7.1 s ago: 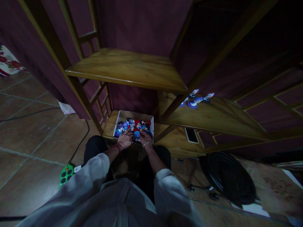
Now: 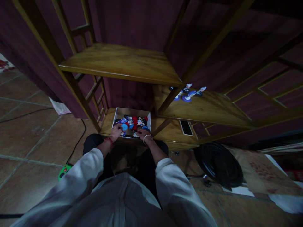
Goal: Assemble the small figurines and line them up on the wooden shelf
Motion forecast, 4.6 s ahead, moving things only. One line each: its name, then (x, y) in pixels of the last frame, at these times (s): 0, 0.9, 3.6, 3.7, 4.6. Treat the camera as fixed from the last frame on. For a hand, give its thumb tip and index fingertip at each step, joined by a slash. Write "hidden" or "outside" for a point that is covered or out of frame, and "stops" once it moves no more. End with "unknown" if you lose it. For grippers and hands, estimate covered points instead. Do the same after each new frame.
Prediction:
right hand: (136, 134)/(136, 132) (139, 130)/(139, 128) (120, 134)/(122, 134) unknown

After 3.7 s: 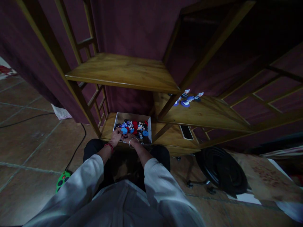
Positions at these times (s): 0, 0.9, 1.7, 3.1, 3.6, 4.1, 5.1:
light blue round base: (125, 131) (125, 132) (128, 136) stops
left hand: (122, 132)/(124, 129) (123, 133)/(125, 130) (126, 135)/(127, 134) (127, 137)/(128, 136) (127, 139)/(129, 135) (127, 138)/(128, 135) (121, 136)/(124, 135)

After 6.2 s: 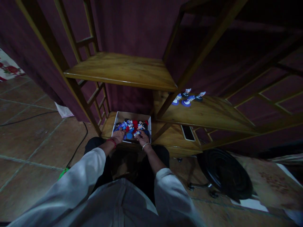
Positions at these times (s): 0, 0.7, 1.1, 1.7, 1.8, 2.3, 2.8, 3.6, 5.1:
left hand: (124, 137)/(125, 133) (124, 137)/(126, 133) (123, 137)/(125, 134) (126, 136)/(128, 134) (126, 135)/(128, 134) (128, 135)/(128, 132) (126, 134)/(126, 130) stops

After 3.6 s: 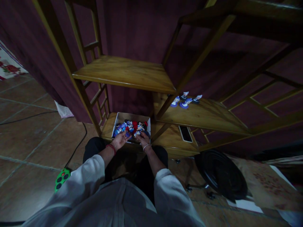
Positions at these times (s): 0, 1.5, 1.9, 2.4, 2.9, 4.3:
white and purple duck figurine: (138, 133) (132, 133) (133, 133) (132, 133) (134, 132) (137, 128)
purple round base: (127, 134) (127, 134) (127, 135) (127, 134) (130, 133) (131, 130)
left hand: (126, 131)/(127, 131) (126, 133)/(128, 130) (127, 133)/(128, 130) (127, 135)/(128, 130) (129, 133)/(130, 129) (132, 127)/(133, 127)
right hand: (136, 135)/(137, 132) (131, 134)/(133, 131) (131, 135)/(133, 132) (131, 135)/(132, 131) (134, 134)/(134, 130) (136, 130)/(134, 125)

